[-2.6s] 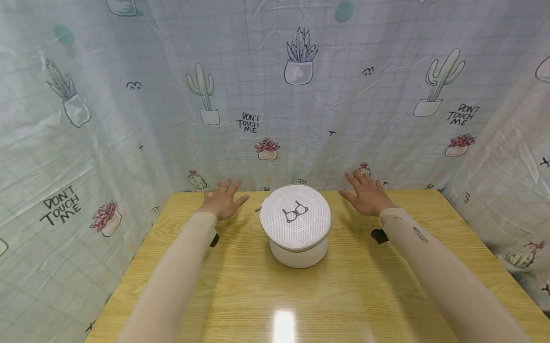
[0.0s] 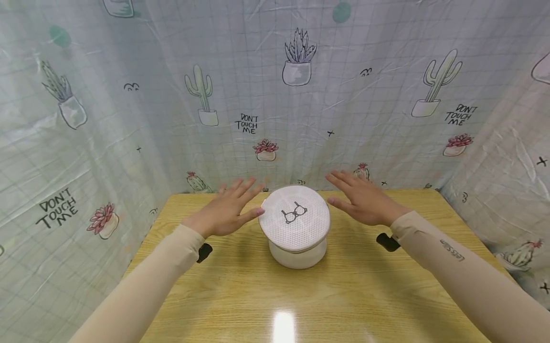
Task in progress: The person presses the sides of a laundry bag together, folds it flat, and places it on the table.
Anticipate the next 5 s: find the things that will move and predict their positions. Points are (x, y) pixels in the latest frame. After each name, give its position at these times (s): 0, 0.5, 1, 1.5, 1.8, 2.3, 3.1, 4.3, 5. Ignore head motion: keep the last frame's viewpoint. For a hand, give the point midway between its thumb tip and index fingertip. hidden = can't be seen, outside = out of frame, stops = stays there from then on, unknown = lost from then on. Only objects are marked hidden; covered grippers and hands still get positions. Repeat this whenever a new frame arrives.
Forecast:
right hand: (326, 188) (317, 192) (307, 200) (296, 206) (294, 208) unknown

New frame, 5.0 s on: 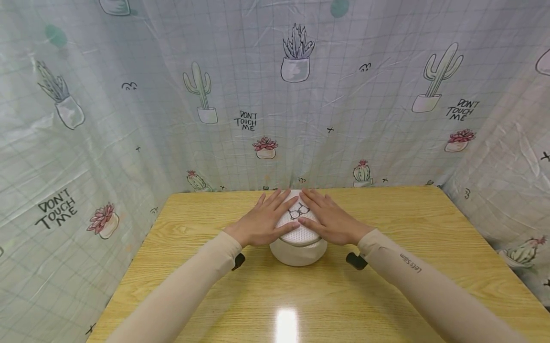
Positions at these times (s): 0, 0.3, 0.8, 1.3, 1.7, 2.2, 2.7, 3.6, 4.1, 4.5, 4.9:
white round mesh laundry bag: (299, 226) (299, 227) (298, 228) (298, 229) (298, 230) (299, 231) (297, 233) (294, 236) stops

